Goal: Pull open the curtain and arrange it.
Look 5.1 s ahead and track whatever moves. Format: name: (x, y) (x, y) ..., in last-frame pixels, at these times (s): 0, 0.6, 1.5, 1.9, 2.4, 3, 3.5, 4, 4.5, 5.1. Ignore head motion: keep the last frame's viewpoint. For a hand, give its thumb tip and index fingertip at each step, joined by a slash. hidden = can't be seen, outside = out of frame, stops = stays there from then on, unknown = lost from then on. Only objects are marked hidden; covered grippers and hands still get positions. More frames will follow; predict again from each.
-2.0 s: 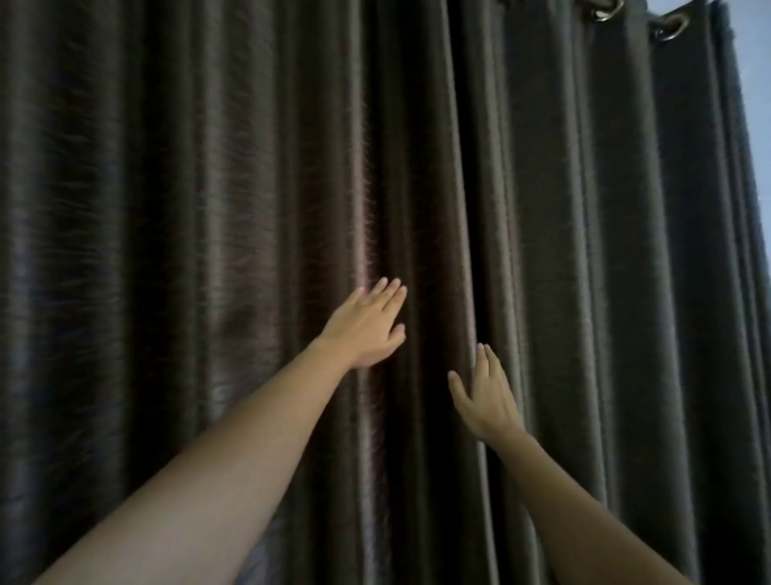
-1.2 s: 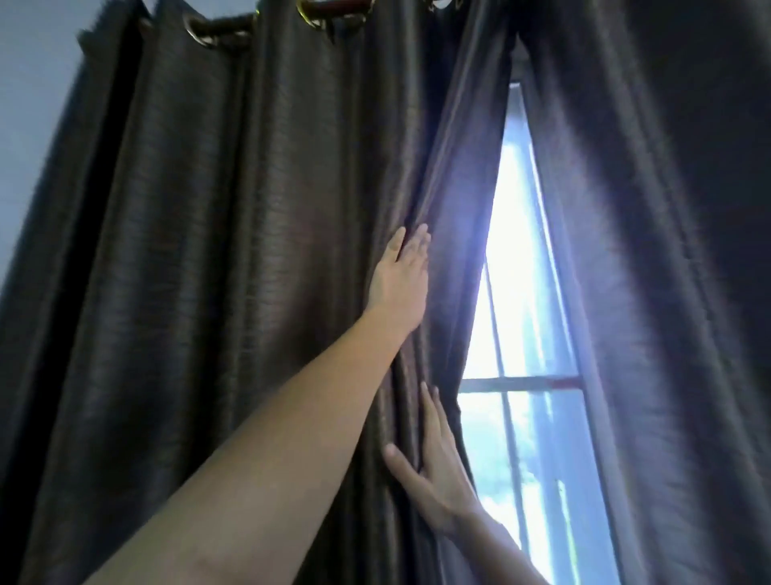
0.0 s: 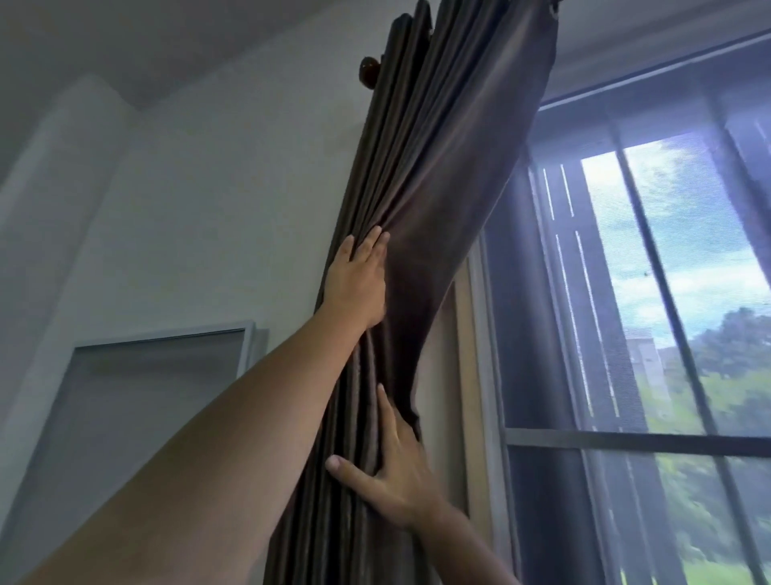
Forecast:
dark brown curtain panel: (392, 277) (401, 290) hidden hidden hidden hidden hidden hidden hidden hidden
left hand: (383, 290)/(383, 236) (418, 292)/(402, 256) unknown
right hand: (327, 456)/(383, 376) (347, 467)/(380, 401) unknown

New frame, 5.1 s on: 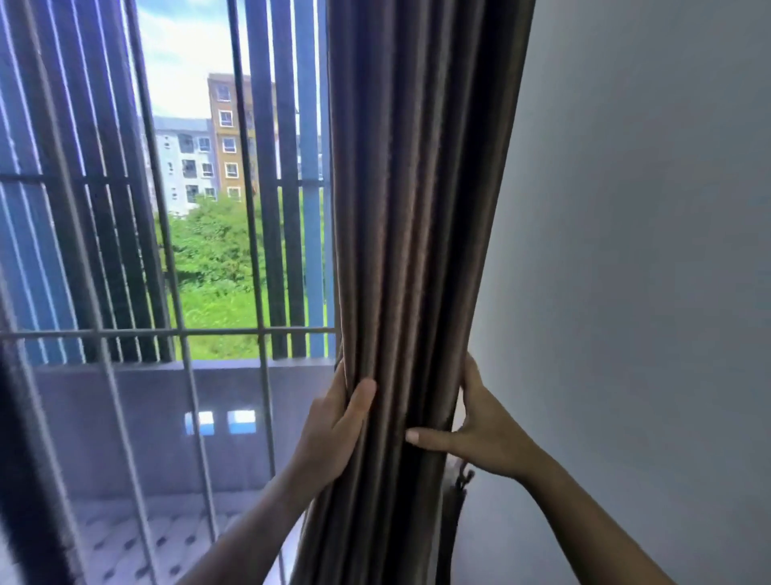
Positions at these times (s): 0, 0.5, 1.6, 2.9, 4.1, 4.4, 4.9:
dark brown curtain panel: (407, 277) (355, 332) (452, 374) (409, 372) (431, 361) (432, 363) (424, 376)
left hand: (367, 382)/(374, 354) (242, 395)/(250, 393) (348, 388)/(342, 404) (350, 390)/(337, 414) (385, 397)/(376, 421) (402, 404)/(377, 427) (372, 409)/(352, 425)
right hand: (405, 427)/(446, 328) (270, 425)/(309, 363) (440, 366)/(480, 322) (362, 511)/(364, 457) (383, 515)/(369, 466) (370, 519)/(366, 467) (475, 395)/(528, 336)

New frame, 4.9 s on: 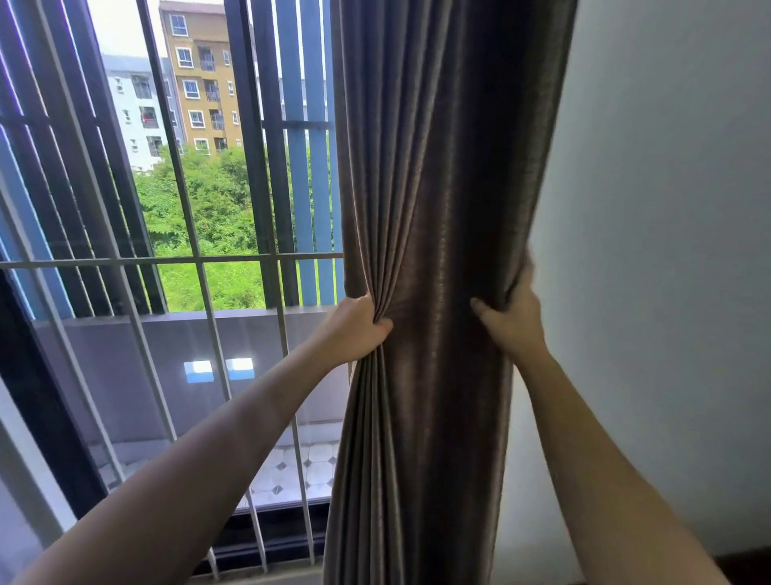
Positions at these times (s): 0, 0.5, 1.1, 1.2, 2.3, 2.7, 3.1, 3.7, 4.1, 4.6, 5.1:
dark brown curtain panel: (434, 277) (402, 265) (405, 261) (399, 256) (388, 263) (400, 270) (420, 271) (440, 267) (451, 259) (466, 281) (517, 289)
brown fabric curtain tieback strap: hidden (440, 468) (440, 468) (440, 468) (440, 468) (440, 468) (440, 468) (440, 468) (440, 468) (443, 444) (444, 435)
left hand: (384, 316)/(370, 326) (402, 312)/(392, 328) (390, 337)/(370, 339) (384, 342)/(362, 344) (372, 338)/(366, 351) (371, 306)/(358, 315) (408, 307)/(395, 310) (427, 303)/(410, 303) (438, 314)/(433, 299) (429, 327)/(439, 314) (449, 414)/(437, 417)
right hand: (473, 301)/(520, 250) (409, 397)/(393, 357) (403, 335)/(414, 321) (399, 333)/(398, 314) (388, 337)/(380, 332) (427, 343)/(413, 340) (435, 354)/(411, 357) (400, 369)/(402, 348) (382, 341)/(425, 339) (452, 357)/(469, 340) (495, 353)/(502, 348)

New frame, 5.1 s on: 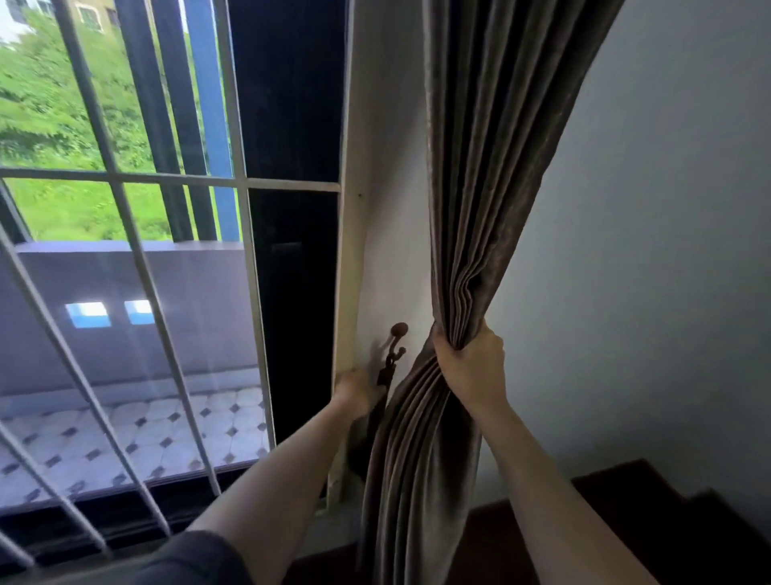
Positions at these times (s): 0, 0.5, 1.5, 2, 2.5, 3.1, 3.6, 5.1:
dark brown curtain panel: (473, 247) (493, 245) (349, 224) (336, 223) (356, 230) (348, 233) (345, 241) (375, 250)
brown fabric curtain tieback strap: (370, 428) (354, 421) (317, 497) (355, 443) (369, 416) (385, 432) (383, 431) (363, 400)
left hand: (381, 384)/(367, 386) (373, 399)/(369, 403) (346, 381)/(329, 405) (369, 387)/(379, 381) (378, 377)/(351, 353) (364, 356)/(341, 365) (364, 357)/(343, 366) (363, 375)/(370, 353)
right hand: (438, 327)/(447, 320) (457, 321)/(462, 318) (327, 294)/(345, 292) (315, 288)/(328, 293) (328, 300)/(339, 301) (350, 334)/(338, 322) (390, 395)/(384, 388) (366, 398)/(365, 350)

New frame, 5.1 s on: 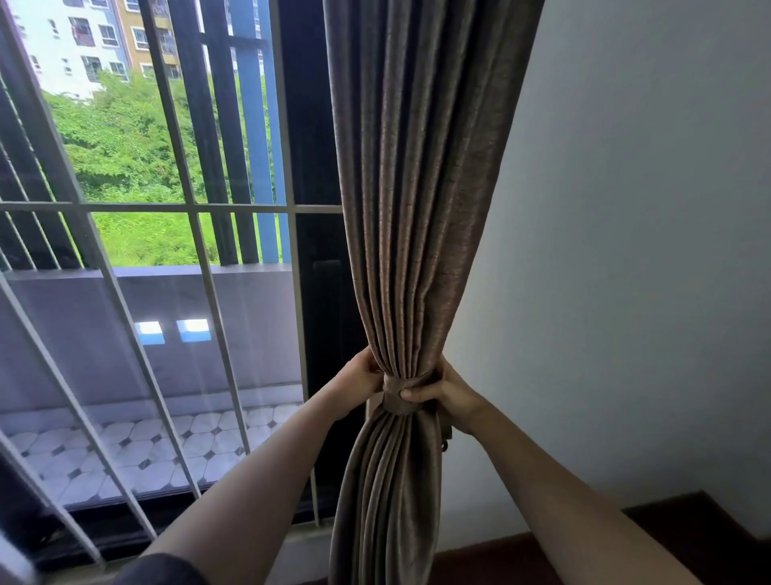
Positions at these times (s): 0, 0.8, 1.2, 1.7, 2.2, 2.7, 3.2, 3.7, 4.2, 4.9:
dark brown curtain panel: (407, 265) (402, 264) (399, 268) (392, 268) (386, 266) (384, 267) (385, 261) (379, 263) (380, 268) (374, 266)
brown fabric curtain tieback strap: (400, 396) (390, 390) (380, 393) (358, 399) (367, 404) (384, 403) (392, 401) (389, 398) (398, 398) (396, 393)
left hand: (398, 382)/(404, 361) (376, 368)/(377, 360) (362, 376)/(359, 375) (349, 400)/(341, 407) (383, 437)/(384, 411) (358, 416)/(368, 396) (413, 338)/(374, 303) (399, 334)/(377, 314) stops
right hand: (401, 401)/(399, 357) (382, 389)/(395, 354) (381, 392)/(389, 354) (374, 389)/(385, 358) (372, 389)/(392, 367) (389, 395)/(387, 389) (395, 388)/(395, 390) (396, 380)/(423, 403) (420, 399)/(418, 393) (438, 370)/(430, 362)

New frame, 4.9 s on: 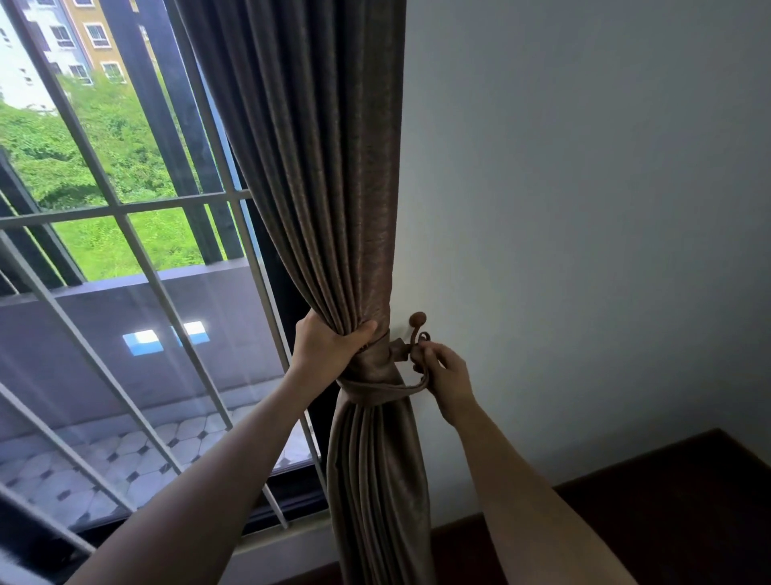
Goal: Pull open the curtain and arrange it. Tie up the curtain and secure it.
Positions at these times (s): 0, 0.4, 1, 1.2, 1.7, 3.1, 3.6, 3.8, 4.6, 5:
dark brown curtain panel: (339, 247) (342, 249) (363, 258) (361, 254) (372, 256) (364, 252) (375, 252) (378, 256) (333, 236) hidden
left hand: (373, 321)/(346, 301) (373, 322)/(346, 302) (365, 433)/(358, 425) (354, 432)/(344, 451) (368, 459)/(356, 465) (333, 376)/(352, 345) (361, 392)/(358, 382) (359, 390)/(359, 373) (33, 353)/(43, 329) outside
right hand: (427, 349)/(418, 342) (426, 355)/(421, 338) (385, 434)/(389, 409) (385, 423)/(386, 417) (395, 447)/(405, 435) (441, 369)/(402, 335) (415, 388)/(415, 367) (418, 391)/(412, 372) (59, 395)/(85, 348) outside

